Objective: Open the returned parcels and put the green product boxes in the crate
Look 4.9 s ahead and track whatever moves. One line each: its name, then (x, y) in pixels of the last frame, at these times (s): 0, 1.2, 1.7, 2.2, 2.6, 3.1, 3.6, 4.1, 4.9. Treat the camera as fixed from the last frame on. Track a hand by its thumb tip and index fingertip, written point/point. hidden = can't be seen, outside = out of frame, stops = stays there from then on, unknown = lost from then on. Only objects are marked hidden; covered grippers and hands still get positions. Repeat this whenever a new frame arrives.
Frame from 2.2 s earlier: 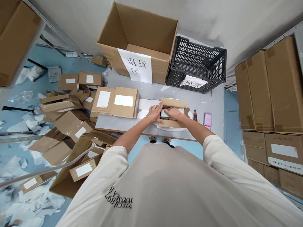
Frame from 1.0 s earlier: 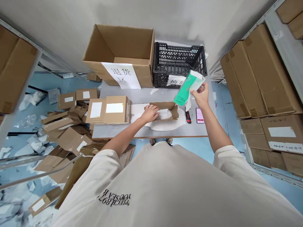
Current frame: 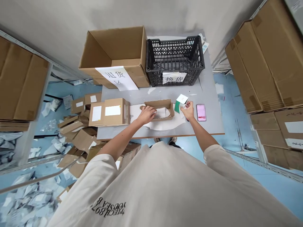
opened cardboard parcel with white padding: (158, 110) (160, 110) (160, 110) (161, 111) (151, 102) (140, 99) (137, 102) stops
green and white product box: hidden (183, 106) (183, 106) (183, 106) (183, 106) (183, 106) (179, 107) (178, 107) (169, 114)
left hand: (155, 113)/(157, 113) (147, 113)/(147, 105) (154, 120)/(149, 106) (154, 119)/(156, 116) (145, 111)/(147, 106) (136, 108)/(135, 98) (156, 106)/(160, 97) (175, 114)/(176, 104) (166, 119)/(166, 107)

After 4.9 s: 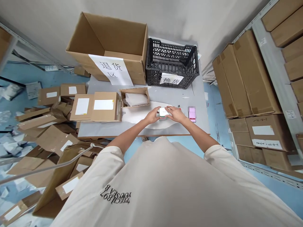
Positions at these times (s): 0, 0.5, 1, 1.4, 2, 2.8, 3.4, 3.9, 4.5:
cream white bottle: hidden hidden hidden (164, 113) (164, 113) (169, 102) (163, 91) (166, 93) (166, 95)
left hand: (161, 118)/(162, 107) (163, 120)/(162, 106) (163, 118)/(166, 111) (164, 120)/(161, 114) (162, 119)/(162, 112) (166, 119)/(165, 103) (165, 99)/(162, 93) (164, 99)/(161, 89) (167, 101)/(162, 91)
right hand: (165, 116)/(163, 109) (168, 103)/(169, 101) (167, 112)/(164, 107) (171, 112)/(167, 112) (164, 116)/(165, 110) (172, 99)/(177, 91) (173, 89)/(171, 86) (167, 97)/(167, 92) (165, 96)/(168, 93)

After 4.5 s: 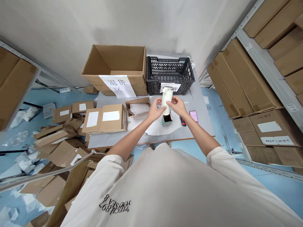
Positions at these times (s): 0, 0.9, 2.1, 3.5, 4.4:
cream white bottle: (167, 101) (166, 101) (165, 102) (170, 109) (167, 118)
left hand: (168, 107)/(162, 98) (167, 105)/(164, 98) (169, 107)/(163, 99) (163, 120)/(160, 114) (162, 121)/(161, 116)
right hand: (166, 102)/(169, 99) (167, 101)/(169, 99) (167, 101)/(170, 93) (171, 107)/(174, 98) (166, 121)/(167, 113)

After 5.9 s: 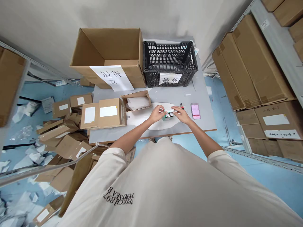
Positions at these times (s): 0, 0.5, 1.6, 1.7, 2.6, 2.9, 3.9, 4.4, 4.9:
opened cardboard parcel with white padding: (137, 102) (137, 102) (137, 102) (137, 102) (137, 102) (137, 102) (137, 102) (139, 109) (139, 104)
green and white product box: (168, 114) (169, 113) (170, 110) (170, 102) (157, 58) (153, 65) (154, 69) stops
left hand: (166, 112)/(164, 110) (165, 118)/(166, 114) (160, 114)/(163, 109) (156, 108)/(160, 104) (149, 84)/(151, 80) (149, 85)/(152, 81) (141, 95)/(143, 91) (133, 113)/(129, 108) (135, 112)/(134, 106)
right hand: (172, 112)/(170, 109) (172, 116)/(169, 113) (171, 114)/(173, 110) (172, 106)/(175, 101) (157, 61)/(158, 56) (152, 68)/(154, 65) (151, 73)/(151, 74) (147, 106)/(149, 105) (148, 110)/(149, 105)

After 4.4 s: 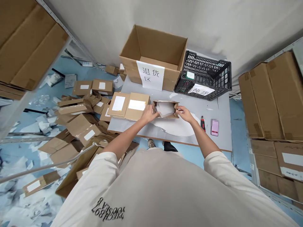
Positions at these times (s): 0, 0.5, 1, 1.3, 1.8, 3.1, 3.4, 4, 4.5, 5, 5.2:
opened cardboard parcel with white padding: (166, 110) (167, 105) (171, 102) (168, 93) (104, 110) hidden hidden hidden hidden hidden hidden
sealed oblong cardboard parcel with white labels: (138, 106) (138, 106) (138, 106) (138, 106) (138, 106) (138, 106) (138, 108) (142, 109) (163, 114) (177, 120) (177, 120)
left hand: (159, 112)/(155, 107) (159, 112)/(160, 106) (160, 108)/(162, 105) (156, 102)/(157, 98) (96, 128)/(94, 121) (110, 128)/(109, 121) (125, 120)/(127, 115) (136, 121)/(136, 119) (151, 119)/(153, 116) (166, 121)/(167, 117) (165, 116)/(163, 112)
right hand: (175, 110)/(175, 109) (173, 113)/(174, 109) (183, 105)/(181, 104) (182, 96)/(179, 94) (125, 105)/(122, 105) (126, 112)/(123, 111) (142, 104)/(140, 101) (152, 104)/(152, 99) (176, 118)/(176, 115) (189, 128)/(188, 125) (190, 122)/(190, 118)

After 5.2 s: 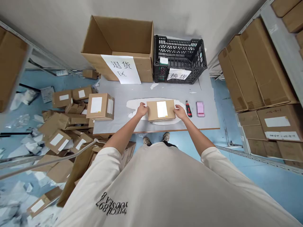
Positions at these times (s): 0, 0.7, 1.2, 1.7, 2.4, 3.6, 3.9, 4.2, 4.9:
sealed oblong cardboard parcel with white labels: (160, 110) (162, 107) (163, 104) (163, 104) (161, 106) (166, 102) (166, 102) (158, 99) (145, 98)
left hand: (148, 108)/(145, 105) (150, 100)/(146, 97) (151, 105)/(149, 102) (152, 107)/(151, 95) (151, 110)/(147, 103) (152, 106)/(151, 101) (154, 108)/(158, 105) (152, 105)/(153, 102) (140, 102)/(140, 98)
right hand: (174, 109)/(173, 105) (174, 100)/(176, 97) (173, 105)/(176, 105) (172, 106)/(177, 96) (172, 109)/(175, 106) (177, 105)/(178, 105) (177, 105)/(177, 104) (170, 99)/(170, 97) (153, 102)/(159, 95)

